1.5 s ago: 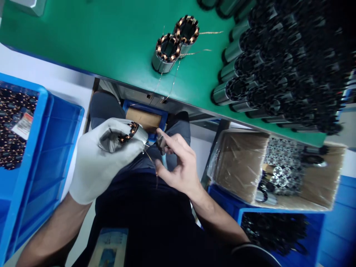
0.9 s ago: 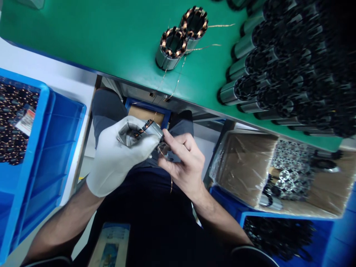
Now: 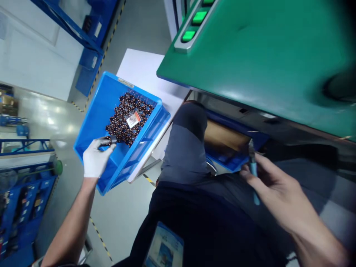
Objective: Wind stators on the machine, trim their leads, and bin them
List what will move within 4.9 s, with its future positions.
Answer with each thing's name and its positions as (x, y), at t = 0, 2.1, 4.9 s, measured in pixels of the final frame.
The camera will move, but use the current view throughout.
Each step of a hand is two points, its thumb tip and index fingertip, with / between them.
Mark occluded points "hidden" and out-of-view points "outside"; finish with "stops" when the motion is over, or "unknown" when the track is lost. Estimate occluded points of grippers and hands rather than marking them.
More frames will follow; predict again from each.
copper-wound stator: (340, 87) (241, 174) (116, 128)
blue-handled wire cutters: (253, 169) (292, 209) (225, 164)
left hand: (115, 144)/(111, 143) (270, 190)/(253, 174) (123, 135)/(117, 129)
right hand: (235, 168)/(234, 154) (275, 216)/(270, 173) (221, 170)/(214, 154)

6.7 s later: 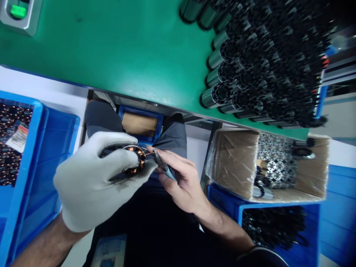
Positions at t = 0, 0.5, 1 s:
copper-wound stator: (132, 159) (129, 140) (137, 140)
blue-handled wire cutters: (164, 165) (151, 153) (154, 151)
left hand: (146, 157)/(139, 160) (134, 142)/(131, 141) (144, 140)/(137, 141)
right hand: (160, 175)/(147, 150) (151, 163)/(145, 139) (149, 156)/(152, 132)

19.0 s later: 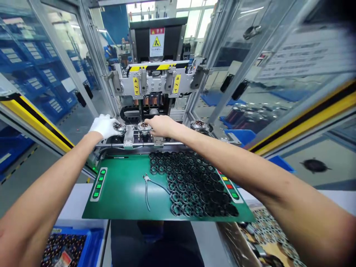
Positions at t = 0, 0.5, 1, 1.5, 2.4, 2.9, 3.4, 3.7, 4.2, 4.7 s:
copper-wound stator: (118, 126) (120, 127) (118, 121) (115, 114) (116, 176) (116, 176) (116, 176) (116, 176) (116, 176) hidden
copper-wound stator: (145, 125) (144, 126) (146, 124) (135, 138) (126, 176) (126, 176) (126, 176) (126, 176) (126, 176) hidden
copper-wound stator: (171, 124) (171, 124) (171, 124) (171, 124) (171, 124) (173, 120) (173, 121) (174, 122) (175, 123) (131, 175)
copper-wound stator: (199, 124) (199, 124) (199, 124) (199, 124) (199, 121) (197, 120) (196, 122) (203, 112) (204, 227) (177, 206)
right hand: (149, 131)/(145, 125) (144, 137)/(146, 133) (142, 137)/(145, 134) (137, 144)/(136, 145) (199, 126)/(196, 123) (201, 125)/(201, 122) (201, 133)/(205, 133) (208, 123)/(213, 124) (225, 238)/(220, 236) (181, 215)/(182, 216)

